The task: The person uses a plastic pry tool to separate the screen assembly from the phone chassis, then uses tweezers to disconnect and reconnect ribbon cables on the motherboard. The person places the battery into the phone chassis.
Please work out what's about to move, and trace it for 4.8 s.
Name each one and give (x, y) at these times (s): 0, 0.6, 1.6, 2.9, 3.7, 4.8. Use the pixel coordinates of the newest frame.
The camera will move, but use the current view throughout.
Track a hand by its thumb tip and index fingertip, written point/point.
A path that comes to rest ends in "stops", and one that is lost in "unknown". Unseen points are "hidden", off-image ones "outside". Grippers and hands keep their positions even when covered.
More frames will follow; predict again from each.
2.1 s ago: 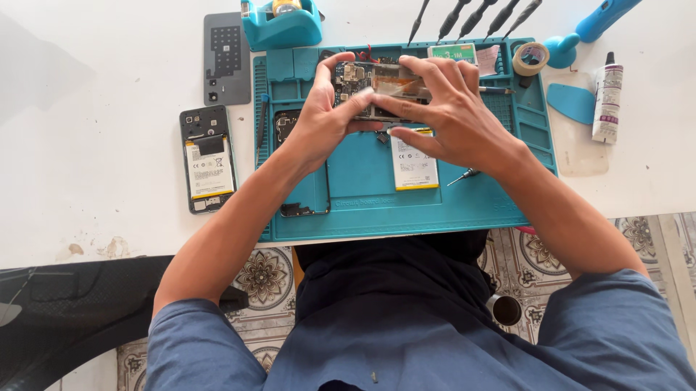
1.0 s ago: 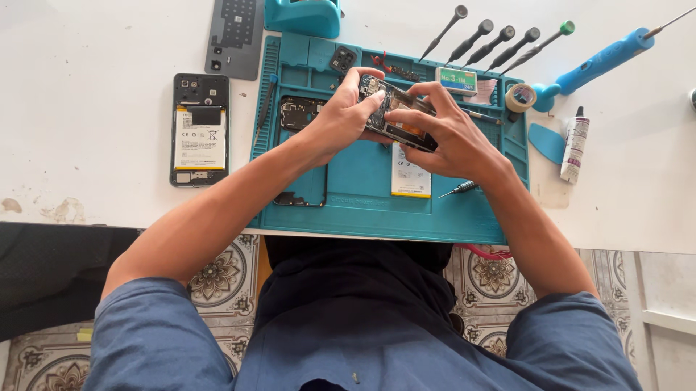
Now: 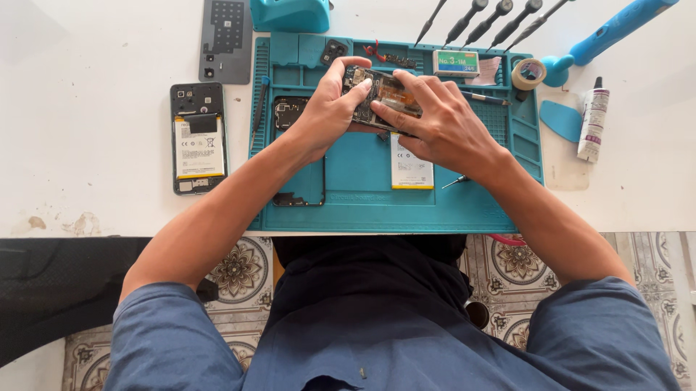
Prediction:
open phone chassis with exposed motherboard: (394, 103) (394, 102) (390, 105) (388, 103) (406, 127) (403, 127)
left hand: (369, 81)/(371, 66) (368, 78)/(372, 60) (365, 76)/(372, 53) (372, 84)/(367, 69) (379, 123)/(392, 111) (376, 125)/(386, 116)
right hand: (398, 139)/(370, 108) (399, 138)/(381, 87) (387, 137)/(378, 93) (395, 136)/(392, 78) (430, 151)/(401, 118) (429, 151)/(397, 120)

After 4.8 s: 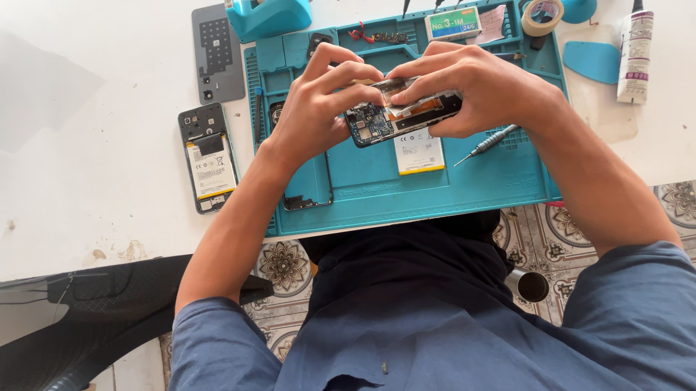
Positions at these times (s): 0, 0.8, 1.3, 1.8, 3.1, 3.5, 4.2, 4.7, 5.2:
open phone chassis with exposed motherboard: (402, 108) (404, 109) (403, 109) (402, 107) (381, 62) (347, 70) (326, 69) (334, 69) (335, 70)
white phone battery with yellow edges: (419, 143) (419, 143) (419, 143) (419, 143) (419, 143) (419, 143) (419, 143) (420, 142) (408, 99)
left hand: (375, 111)/(380, 101) (379, 113)/(377, 100) (381, 114)/(388, 101) (381, 115)/(385, 102) (399, 108)/(395, 67) (354, 68)/(348, 49) (330, 60)/(320, 17) (319, 77)/(327, 21) (329, 80)/(333, 21)
right hand: (436, 127)/(394, 102) (438, 130)/(395, 105) (440, 128)/(398, 104) (440, 128)/(398, 102) (392, 116)/(393, 46) (404, 109)/(399, 35) (418, 140)/(412, 104) (423, 169)/(425, 100) (411, 110)/(410, 90)

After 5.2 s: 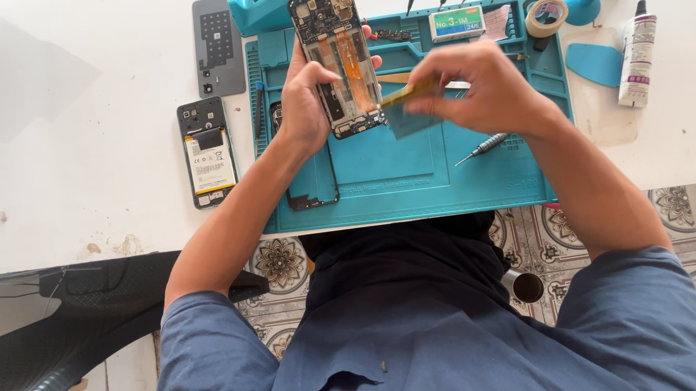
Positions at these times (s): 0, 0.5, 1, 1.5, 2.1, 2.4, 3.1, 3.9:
open phone chassis with exposed motherboard: (337, 66) (363, 78) (384, 95) (376, 90) (374, 89) (373, 88) (379, 92) (369, 76)
white phone battery with yellow edges: (411, 98) (414, 88) (393, 111) (377, 114) (375, 113) (374, 109) (381, 114) (378, 98)
left hand: (331, 77)/(336, 17) (352, 96)/(346, 26) (376, 102)/(380, 53) (368, 78)/(379, 59) (365, 73)/(380, 63) (362, 76)/(379, 62) (369, 80)/(391, 68) (369, 86)/(369, 47)
right hand: (413, 109)/(412, 89) (414, 63)/(417, 52) (397, 88)/(407, 71) (403, 108)/(384, 67) (396, 116)/(382, 64) (394, 108)/(379, 57) (400, 71)/(408, 67) (386, 90)/(411, 30)

